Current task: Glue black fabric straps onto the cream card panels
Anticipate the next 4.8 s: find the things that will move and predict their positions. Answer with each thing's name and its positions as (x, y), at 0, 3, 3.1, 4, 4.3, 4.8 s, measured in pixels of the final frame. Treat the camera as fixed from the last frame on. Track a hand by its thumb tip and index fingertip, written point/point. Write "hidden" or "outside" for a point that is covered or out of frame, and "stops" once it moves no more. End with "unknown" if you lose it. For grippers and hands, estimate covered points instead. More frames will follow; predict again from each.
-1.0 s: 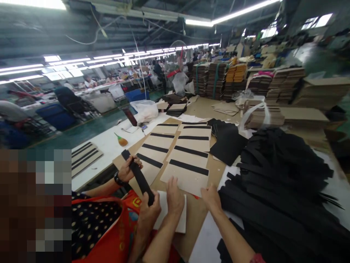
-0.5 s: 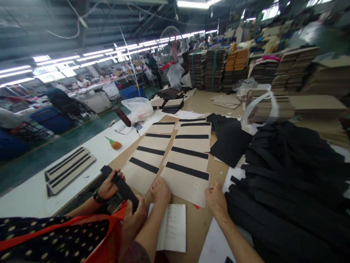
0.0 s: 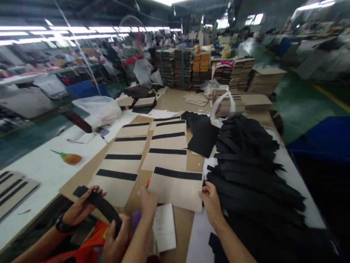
cream card panel with black stripe: (176, 188) (266, 200) (268, 200) (269, 197) stops
black fabric strap: hidden hidden hidden hidden (290, 217) (274, 202)
left hand: (153, 186)/(149, 184) (236, 199)/(229, 190) (233, 198)/(223, 188) (232, 181)/(225, 166) (276, 219)/(272, 214) (251, 198)/(248, 201)
right hand: (201, 192)/(206, 183) (326, 217)/(323, 212) (338, 212)/(331, 210) (274, 162)/(274, 166) (325, 224)/(328, 229) (316, 210)/(318, 214)

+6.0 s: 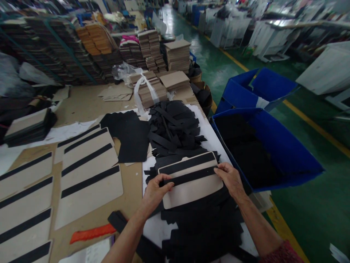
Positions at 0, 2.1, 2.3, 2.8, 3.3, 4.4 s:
black fabric strap: (190, 177) (198, 180) (199, 179) (199, 179) (198, 179) (195, 180)
left hand: (172, 183)/(171, 181) (166, 191)/(166, 186) (166, 190)/(166, 186) (166, 189)/(164, 186) (166, 189)/(164, 186) (176, 195)/(183, 180)

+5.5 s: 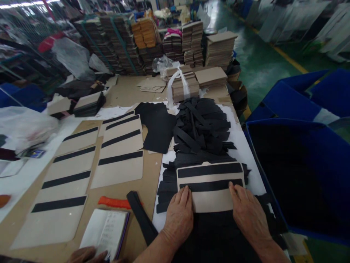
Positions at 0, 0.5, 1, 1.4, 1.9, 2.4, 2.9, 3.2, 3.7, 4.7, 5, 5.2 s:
cream card panel with black stripe: (119, 168) (119, 168) (119, 168) (120, 171) (124, 172) (135, 170) (223, 205) (217, 196) (216, 192) (212, 190) stops
left hand: (187, 208)/(191, 191) (193, 216)/(191, 196) (114, 181)/(111, 174) (102, 181)/(96, 179) (98, 177)/(92, 178) unknown

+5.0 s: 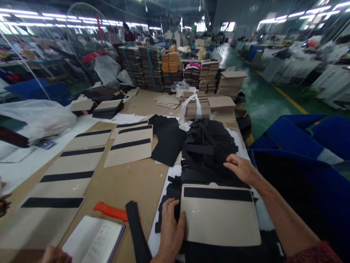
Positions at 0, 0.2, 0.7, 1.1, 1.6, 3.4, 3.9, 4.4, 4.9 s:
black fabric strap: hidden hidden (220, 233) (222, 213) (221, 211) (218, 212) stops
left hand: (180, 212)/(179, 203) (182, 211)/(177, 199) (195, 219)/(195, 223) (203, 214)/(198, 222) (204, 211)/(198, 216) (189, 210)/(188, 212) (189, 210)/(189, 212) (188, 211)/(185, 201) (193, 221)/(202, 209)
right hand: (224, 163)/(227, 165) (234, 160)/(231, 159) (255, 248)/(254, 252) (255, 212)/(256, 216) (254, 210)/(255, 213) unknown

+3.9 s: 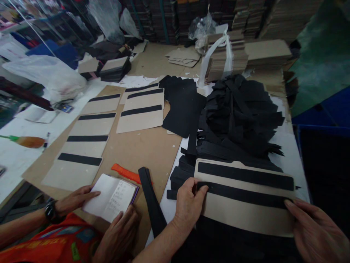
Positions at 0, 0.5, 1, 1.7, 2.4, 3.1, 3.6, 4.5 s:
cream card panel with black stripe: (243, 197) (243, 197) (243, 197) (243, 197) (250, 200) (231, 216) (211, 233) (244, 213)
black fabric strap: (243, 195) (243, 194) (242, 194) (238, 191) (251, 198) hidden hidden hidden
left hand: (204, 187)/(203, 188) (203, 187)/(200, 177) (208, 199)/(221, 188) (208, 203)/(219, 189) (218, 217)/(218, 195) unknown

